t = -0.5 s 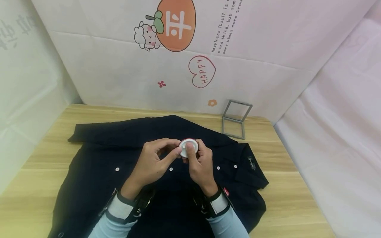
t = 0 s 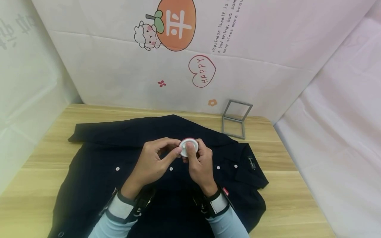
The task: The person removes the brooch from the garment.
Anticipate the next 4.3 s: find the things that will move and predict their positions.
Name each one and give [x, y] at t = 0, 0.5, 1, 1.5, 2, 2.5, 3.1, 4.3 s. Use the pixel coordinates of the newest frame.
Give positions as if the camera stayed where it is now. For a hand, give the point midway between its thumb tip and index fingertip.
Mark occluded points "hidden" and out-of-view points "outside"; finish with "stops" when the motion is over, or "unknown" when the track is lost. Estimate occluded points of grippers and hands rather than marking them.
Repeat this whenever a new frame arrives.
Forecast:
round red and yellow brooch: [189, 147] [189, 147] [189, 147] [173, 151] [158, 158] [166, 163] [173, 165] [177, 170]
left hand: [185, 149] [185, 148] [186, 147] [172, 154] [157, 161] [165, 165] [172, 169] [177, 175]
right hand: [189, 145] [189, 145] [189, 144] [173, 150] [173, 161] [182, 163] [185, 166] [185, 170]

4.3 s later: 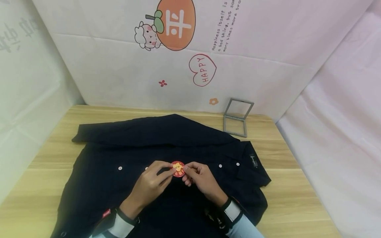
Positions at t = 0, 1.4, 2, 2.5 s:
round red and yellow brooch: [177, 169] [219, 130] [233, 123] [235, 125]
left hand: [178, 173] [213, 160] [220, 159] [221, 162]
right hand: [186, 169] [227, 132] [241, 123] [242, 127]

